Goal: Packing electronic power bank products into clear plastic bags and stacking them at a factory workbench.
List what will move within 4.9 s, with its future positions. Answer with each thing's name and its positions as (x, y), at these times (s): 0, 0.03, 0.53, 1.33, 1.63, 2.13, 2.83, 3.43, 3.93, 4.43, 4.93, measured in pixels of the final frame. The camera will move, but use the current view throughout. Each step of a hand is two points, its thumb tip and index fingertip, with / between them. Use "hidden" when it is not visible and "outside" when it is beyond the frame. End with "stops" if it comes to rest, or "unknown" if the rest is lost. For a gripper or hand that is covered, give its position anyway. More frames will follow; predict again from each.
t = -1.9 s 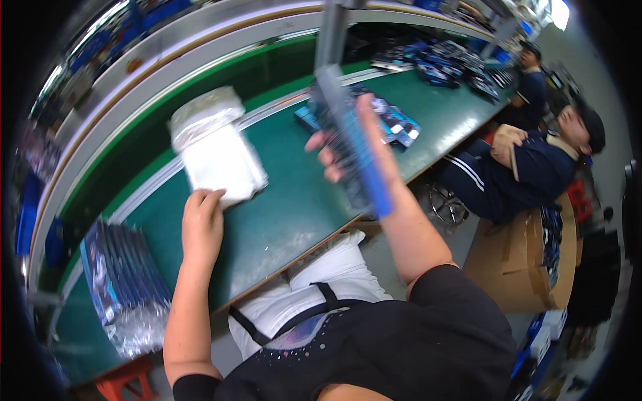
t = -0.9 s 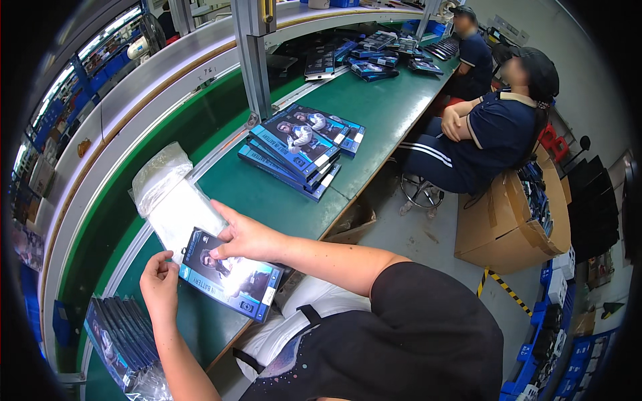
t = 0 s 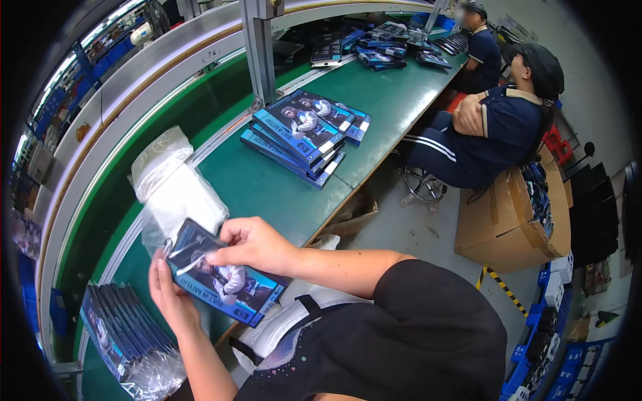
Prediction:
blue power bank box: (223, 274) (223, 280) (167, 242) (201, 277) (204, 312) (86, 317) (101, 320) stops
blue power bank box: (300, 126) (300, 126) (300, 126) (300, 126) (300, 126) (300, 126) (297, 131) (266, 198) (238, 269) (244, 260) (237, 265)
clear plastic bag: (179, 226) (173, 230) (162, 234) (199, 289) (202, 320) (90, 326) (111, 335) stops
clear plastic bag: hidden hidden hidden hidden hidden hidden hidden (181, 211) (181, 209) (182, 211) (196, 230)
left hand: (166, 261)/(168, 253) (167, 260)/(174, 250) (164, 270)/(177, 251) (177, 319)/(182, 279) (158, 347)/(170, 308) (107, 344)/(87, 328) (198, 266)/(195, 255) (193, 248)/(190, 239) (189, 252)/(189, 243) (185, 260)/(185, 250) (191, 268)/(192, 256)
right hand: (212, 260)/(221, 254) (212, 266)/(222, 260) (211, 288)/(176, 209) (210, 225)/(210, 211) (215, 244)/(239, 258) (230, 204)/(221, 206) (279, 144)/(300, 106) (261, 184)/(236, 201) (222, 248)/(204, 237) (230, 241)/(222, 212) (233, 245)/(244, 242)

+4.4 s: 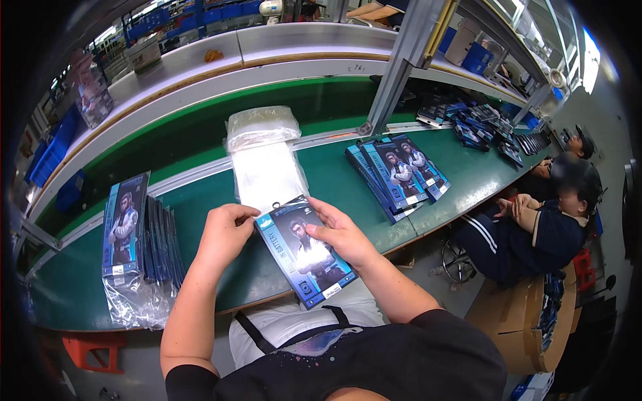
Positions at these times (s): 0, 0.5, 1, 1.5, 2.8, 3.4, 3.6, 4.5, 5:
blue power bank box: (306, 251) (303, 251) (269, 194) (323, 245) (114, 221) stops
blue power bank box: (395, 173) (395, 173) (395, 173) (395, 173) (378, 173) (330, 264) (302, 268) (306, 248) (270, 245)
clear plastic bag: (269, 180) (280, 203) (263, 185) (316, 252) (115, 238) stops
clear plastic bag: hidden hidden hidden hidden (268, 180) (269, 183) (271, 182) (276, 191) (228, 198)
left hand: (250, 222)/(254, 215) (261, 232)/(262, 223) (279, 219)/(281, 209) (288, 236)/(310, 229) (261, 222)/(270, 210) (269, 219)/(270, 207) (272, 222)/(275, 214) (267, 244)/(256, 206) (233, 207)/(248, 201)
right hand: (306, 228)/(305, 201) (311, 232)/(320, 235) (297, 256)/(308, 180) (296, 282)/(284, 281) (363, 177)/(391, 146) (340, 239)/(317, 217) (310, 243)/(290, 218) (313, 233)/(317, 222) (304, 285)/(295, 218)

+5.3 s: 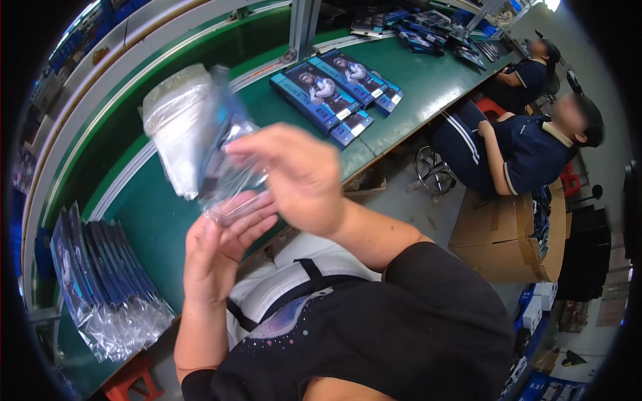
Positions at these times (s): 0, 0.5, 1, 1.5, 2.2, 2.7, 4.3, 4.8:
blue power bank box: (229, 140) (206, 198) (185, 170) (104, 208) (185, 243) (69, 288) (64, 277) (64, 277)
blue power bank box: (315, 92) (315, 92) (315, 92) (315, 92) (315, 92) (315, 92) (315, 92) (305, 110)
clear plastic bag: (229, 155) (207, 214) (188, 199) (108, 232) (177, 260) (76, 302) (71, 293) (71, 293)
left hand: (211, 215)/(245, 195) (184, 206)/(202, 188) (162, 215)/(175, 191) (112, 300)/(79, 239) (158, 307)/(145, 244) (92, 285)/(58, 271) (77, 381)/(73, 360) (207, 231)/(206, 237)
right hand: (269, 164)/(241, 134) (237, 171)/(216, 146) (223, 260)/(231, 265) (273, 139)/(269, 131) (240, 158)/(234, 161) (197, 158)/(193, 161) (128, 186)/(150, 150) (302, 132)/(316, 92)

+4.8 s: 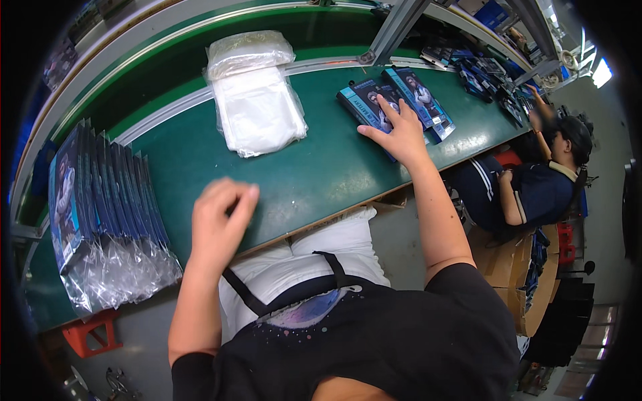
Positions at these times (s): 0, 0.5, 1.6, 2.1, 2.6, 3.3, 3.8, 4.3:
blue power bank box: (373, 110) (362, 137) (301, 189) (302, 191) (253, 182) (341, 172) (264, 184) (56, 182)
blue power bank box: hidden (392, 118) (392, 118) (392, 118) (392, 118) (392, 118) (392, 118) (368, 123)
clear plastic bag: (259, 112) (273, 102) (266, 109) (267, 123) (242, 161) (346, 181) (259, 196) (59, 204)
left hand: (253, 193)/(248, 200) (243, 142)/(247, 130) (228, 146)/(230, 140) (253, 179)/(263, 163) (209, 147)/(224, 142) (248, 184)/(290, 171) (212, 234)/(211, 175) (64, 204)/(55, 182)
right hand: (362, 130)/(382, 98) (366, 108)/(331, 124) (293, 168)/(282, 130) (302, 167)/(305, 157) (296, 231)/(280, 151) (266, 259)/(248, 246) (353, 119)/(345, 122) (351, 144)/(379, 116)

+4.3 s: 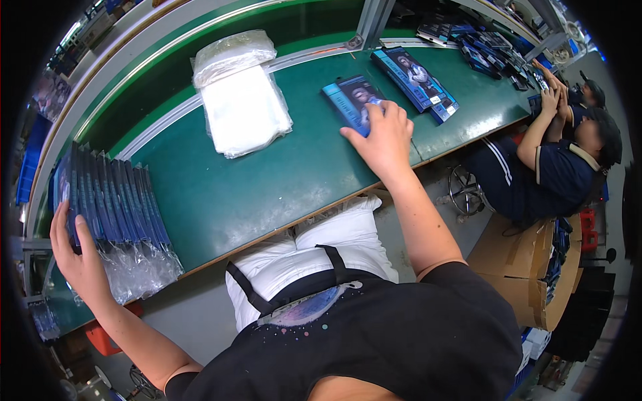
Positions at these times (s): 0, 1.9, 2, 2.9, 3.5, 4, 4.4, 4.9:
blue power bank box: (361, 110) (372, 92) (365, 102) (286, 193) (281, 179) (280, 181) (275, 179) (236, 163)
clear plastic bag: hidden (242, 109) (243, 111) (241, 111) (240, 110) (239, 113) (245, 122) (203, 128)
left hand: (74, 218)/(64, 200) (233, 147)/(239, 129) (233, 146)/(238, 128) (220, 140)/(224, 136) (218, 153)/(225, 140) (215, 168)/(224, 141) (221, 174)/(219, 144) (221, 147)/(238, 136)
right hand: (345, 134)/(373, 102) (380, 90)/(363, 79) (378, 95)/(350, 94) (282, 166)/(272, 142) (277, 154)/(279, 124) (281, 156)/(284, 128) (285, 158)/(294, 156) (276, 200)/(266, 113)

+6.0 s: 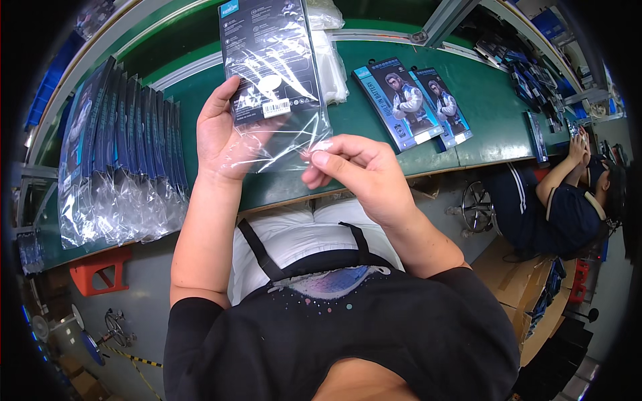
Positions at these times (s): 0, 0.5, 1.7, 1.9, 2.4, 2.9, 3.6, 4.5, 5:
blue power bank box: (271, 55) (270, 56) (82, 113) (73, 115) stops
blue power bank box: (399, 102) (399, 102) (399, 102) (392, 100) (383, 117) (337, 137) (318, 140) (286, 148) (418, 141)
clear plastic bag: (275, 85) (272, 86) (78, 135) (70, 136) stops
clear plastic bag: hidden hidden (296, 70) (296, 70) (302, 67) (312, 57) (304, 62) (259, 63) (405, 140)
left hand: (233, 82)/(257, 66) (235, 83)/(256, 69) (89, 123)/(79, 105) (86, 120)/(64, 104) (285, 103)/(295, 94) (281, 93)/(287, 80) (262, 87)/(271, 82) (247, 94)/(266, 90) (294, 119)/(332, 133)
right hand: (319, 154)/(309, 153) (306, 179)/(313, 167) (398, 87)/(388, 87) (382, 91)/(403, 76) (368, 128)/(397, 96) (364, 112)/(340, 102) (328, 111)/(318, 89) (305, 181)/(306, 121) (385, 130)/(379, 118)

